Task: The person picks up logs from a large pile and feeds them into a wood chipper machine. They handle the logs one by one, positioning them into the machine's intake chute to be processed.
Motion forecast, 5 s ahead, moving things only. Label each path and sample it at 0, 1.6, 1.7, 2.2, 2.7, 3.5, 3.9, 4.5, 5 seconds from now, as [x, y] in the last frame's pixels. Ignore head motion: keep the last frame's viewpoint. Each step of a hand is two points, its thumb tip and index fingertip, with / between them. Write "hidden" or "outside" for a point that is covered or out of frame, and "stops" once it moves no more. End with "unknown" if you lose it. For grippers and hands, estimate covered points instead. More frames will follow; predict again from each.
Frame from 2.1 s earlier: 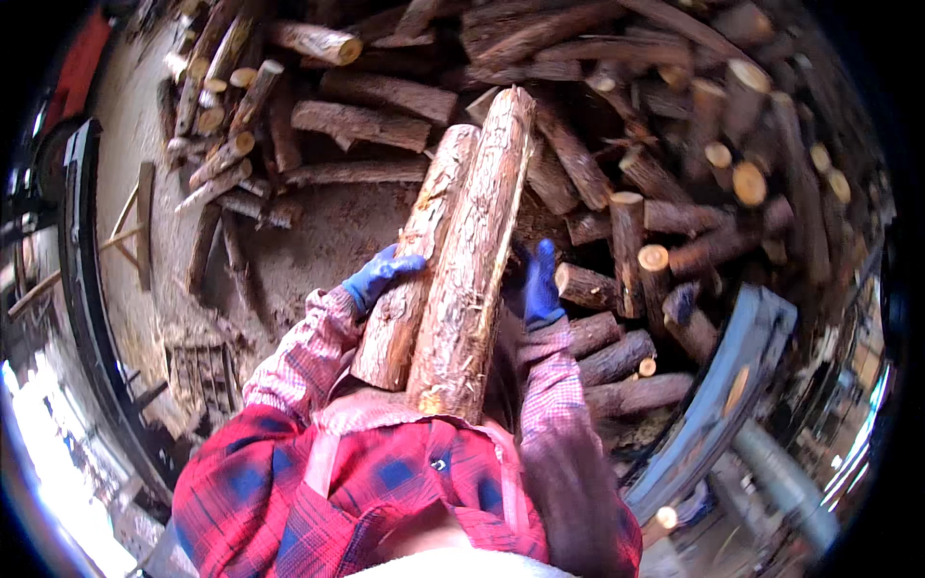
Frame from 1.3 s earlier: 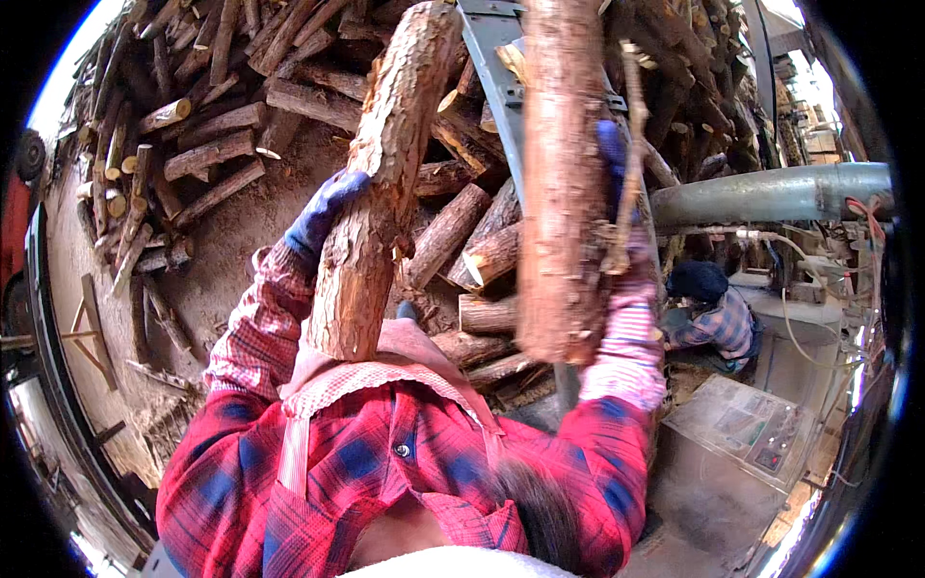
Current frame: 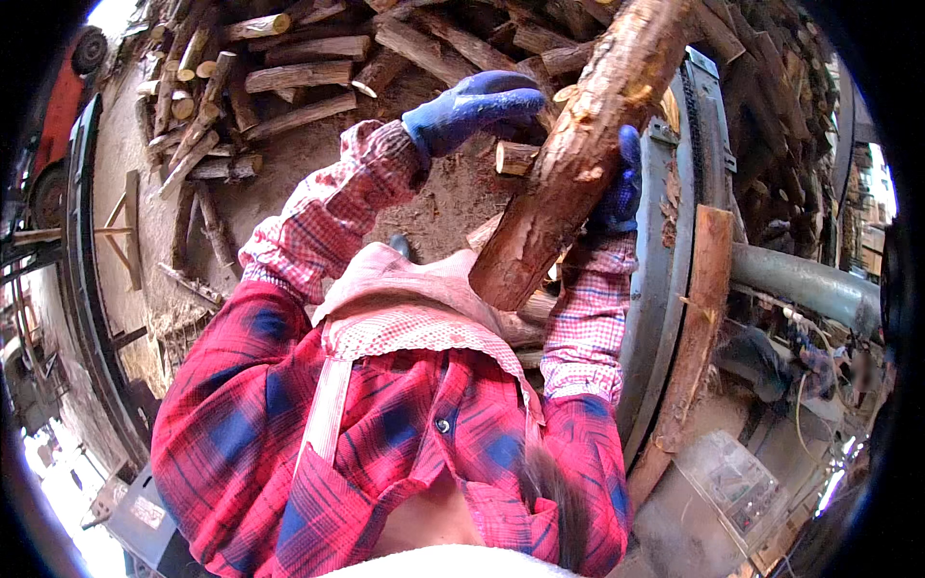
flaky reddish log: [581, 152] [728, 186] [728, 186] hidden hidden hidden hidden hidden hidden
slender reddish-brown log: outside outside outside outside outside outside outside [753, 192] [779, 190]
forked split log: outside outside outside outside outside outside [598, 1] [670, 314] [734, 289]
left hand: [535, 101]/[548, 93] [366, 113]/[360, 123] [340, 111]/[335, 125] [302, 94]/[296, 109] outside [360, 15]/[361, 21] outside [710, 190]/[739, 214] [699, 229]/[707, 233]
right hand: [628, 134]/[598, 108] [519, 73]/[534, 60] [449, 68]/[465, 52] [454, 23]/[475, 26] outside [474, 0]/[470, 6] [559, 11]/[578, 25] [635, 300]/[631, 320] [718, 316]/[712, 303]

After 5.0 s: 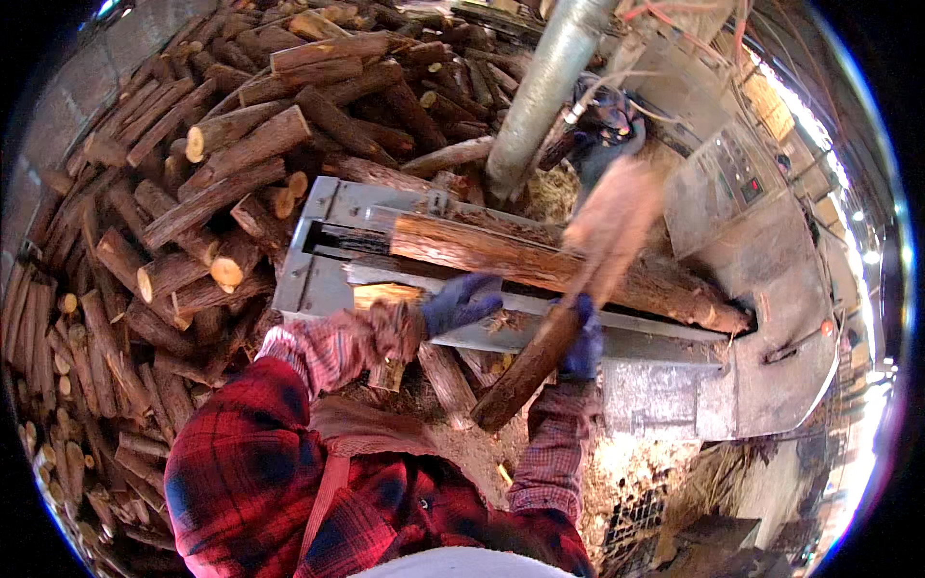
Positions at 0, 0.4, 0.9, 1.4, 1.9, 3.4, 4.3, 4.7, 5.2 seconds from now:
forked split log: [571, 296] [440, 318] [359, 309] [339, 251] [437, 234] [640, 289] stops
dark reddish log: hidden hidden hidden hidden hidden [257, 252] [236, 383] [220, 267] [438, 232]
left hand: [498, 306]/[498, 279] [376, 364]/[407, 359] [294, 380]/[315, 324] [309, 295]/[324, 245] [375, 244]/[396, 213] [242, 215]/[235, 202] [226, 424]/[230, 404] [205, 383]/[184, 315] [345, 254]/[382, 202]
right hand: [589, 306]/[570, 293] [499, 307]/[487, 284] [437, 292]/[430, 271] [383, 245]/[377, 223] [439, 330]/[470, 322] [268, 340]/[271, 343] [242, 385]/[244, 380] [226, 273]/[224, 260] [418, 286]/[447, 270]

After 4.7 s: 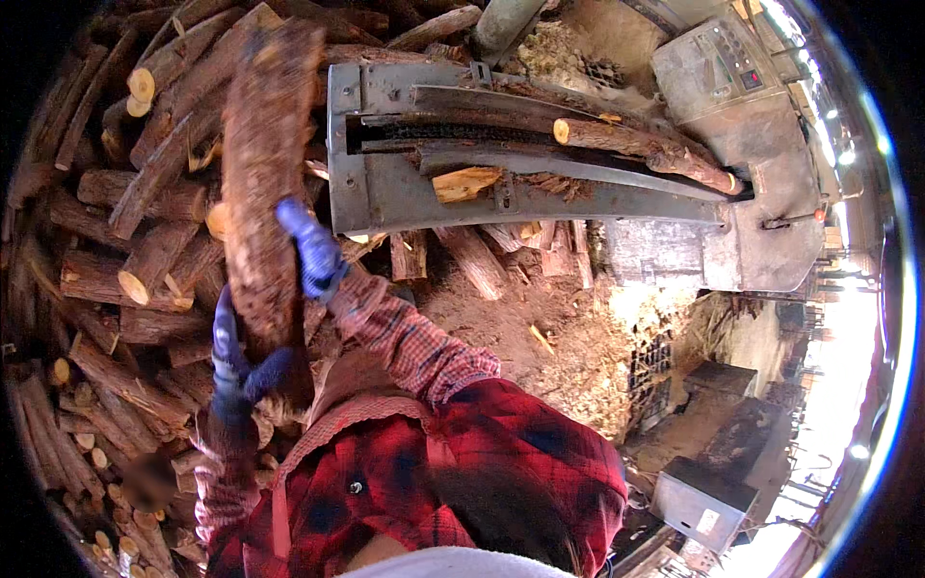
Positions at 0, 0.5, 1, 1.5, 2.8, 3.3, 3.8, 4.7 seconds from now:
dark reddish log: [269, 202] [526, 110] [472, 111] [472, 111] [472, 111] [472, 111] [472, 111] hidden
long log with yellow stripped patches: [159, 166] [159, 166] [159, 166] [184, 141] [576, 135] [477, 149] [514, 120] [543, 127]
left hand: [290, 354]/[231, 286] [414, 144]/[450, 81] [380, 174]/[373, 133] [174, 169]/[166, 131] [538, 197]/[532, 168] [402, 244]/[401, 182] [394, 134]/[416, 86] [251, 313]/[250, 317]
right hand: [283, 207]/[259, 193] [524, 168]/[540, 148] [395, 213]/[393, 197] [355, 208]/[354, 184] [569, 130]/[550, 109] [485, 144]/[482, 125] [445, 195]/[478, 162] [305, 210]/[300, 185]

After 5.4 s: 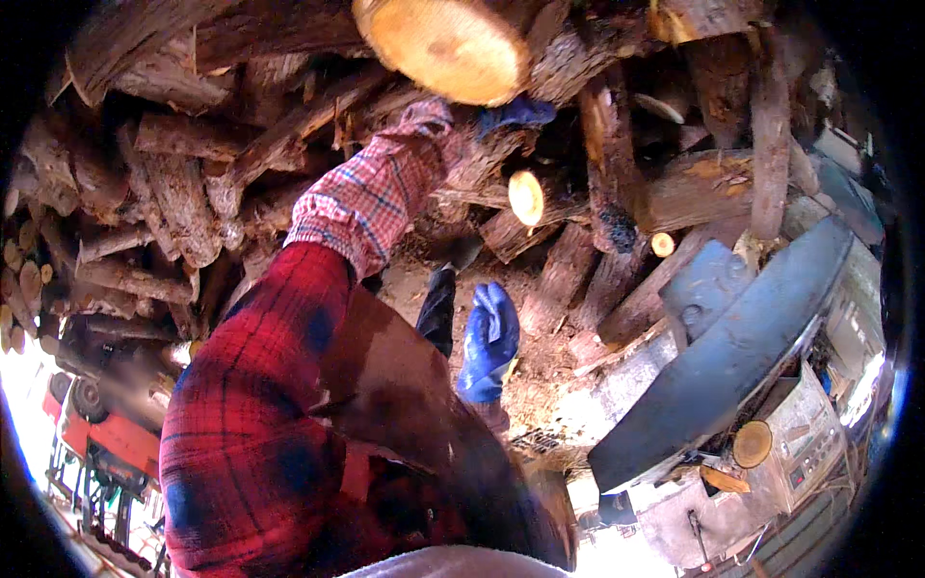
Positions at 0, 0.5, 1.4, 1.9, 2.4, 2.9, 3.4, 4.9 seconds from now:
thick rough knotted log: [528, 98] [394, 313] [760, 509] [754, 413] [761, 445] [732, 377] [726, 374] [735, 434]
left hand: [554, 116]/[538, 52] [402, 298]/[421, 260] [719, 561]/[793, 484] [741, 433]/[778, 406] [775, 451]/[837, 385] [813, 423]/[825, 403] [766, 424]/[779, 405] [327, 476]/[284, 406]
right hand: [480, 309]/[493, 289] [477, 274]/[448, 249] [731, 563]/[754, 517] [612, 508]/[648, 492] [699, 489]/[714, 475] [757, 452]/[760, 448] [727, 455]/[728, 464] [331, 504]/[359, 377]

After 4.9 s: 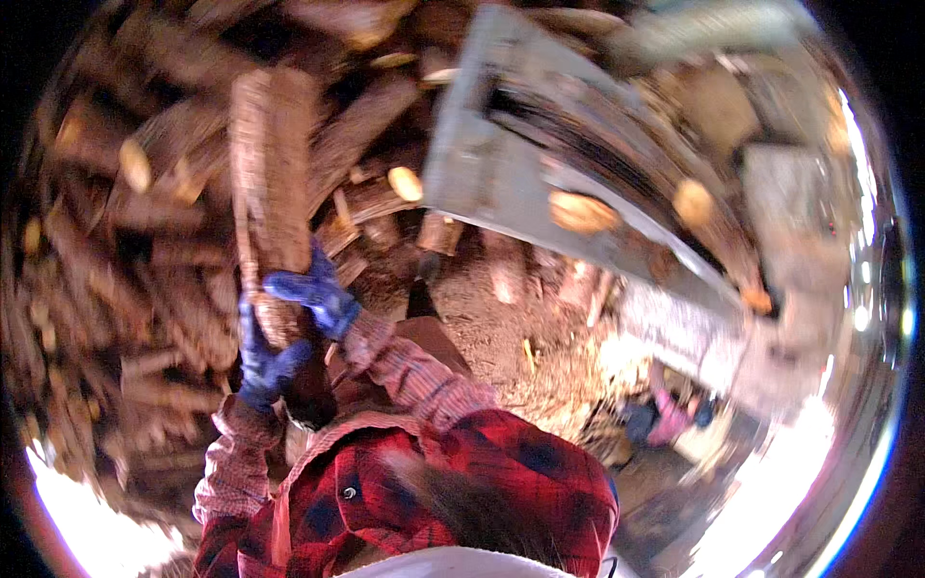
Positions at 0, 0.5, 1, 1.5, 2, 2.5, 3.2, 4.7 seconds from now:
brown log with yellow scar: [277, 224] [678, 194] [673, 184] [673, 184] [673, 184] [673, 184] [673, 184] hidden
long brown barked log: hidden hidden hidden [185, 56] [177, 49] [179, 244] [599, 107] [706, 210]
thick furrowed log with orange scar: [173, 142] [173, 142] [173, 142] [173, 142] [173, 142] [173, 142] hidden [262, 177]
left hand: [305, 353]/[265, 295] [567, 150]/[634, 133] [514, 224]/[543, 180] [260, 103]/[239, 99] [246, 70]/[207, 101] [224, 367]/[206, 319] [400, 271]/[442, 71] [249, 250]/[254, 224]
right hand: [276, 287]/[285, 228] [632, 290]/[664, 279] [513, 256]/[523, 226] [440, 147]/[454, 112] [419, 156]/[428, 122] [229, 147]/[197, 169] [664, 161]/[636, 95] [285, 212]/[282, 207]

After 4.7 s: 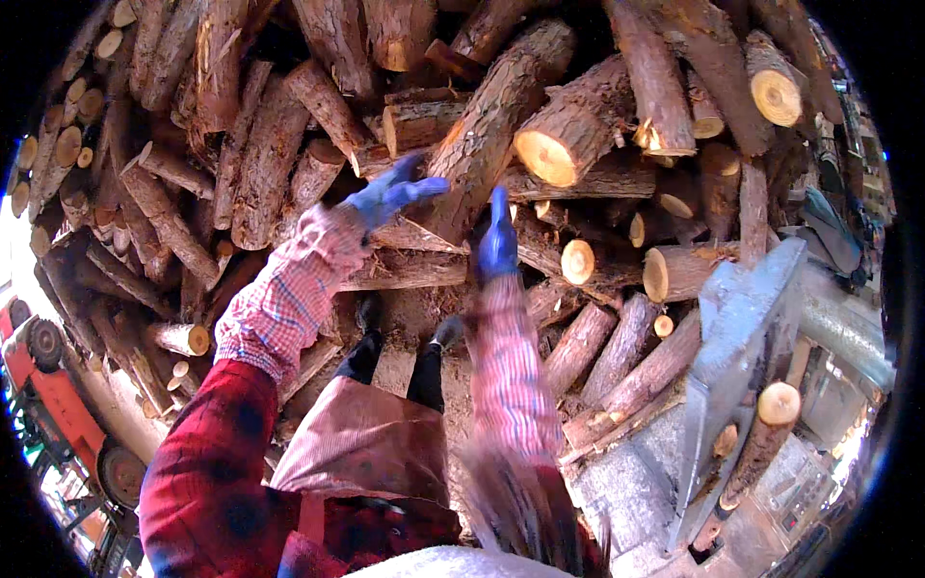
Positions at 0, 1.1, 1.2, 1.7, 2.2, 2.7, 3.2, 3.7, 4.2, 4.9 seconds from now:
thick furrowed log with orange scar: [491, 127] [523, 285] [716, 352] [780, 435] [783, 452] stops
log with jagged end: [773, 79] [773, 79] [773, 79] [773, 79] [773, 79] [773, 79] [802, 75] [732, 133] [869, 383] [794, 400]
left hand: [424, 187]/[432, 159] [323, 459]/[328, 346] [392, 485]/[452, 353] [763, 324]/[813, 335] [622, 383]/[654, 345] [759, 118]/[728, 98] [743, 68]/[775, 61] [509, 298]/[535, 75] [740, 399]/[725, 250] [747, 299]/[788, 296]
right hand: [495, 189]/[483, 176] [536, 377]/[499, 315] [672, 396]/[664, 319] [712, 484]/[713, 452] [695, 398]/[699, 377] [705, 340]/[720, 328] [688, 339]/[718, 326] [702, 135]/[662, 81] [826, 398]/[842, 323] [713, 426]/[725, 421]

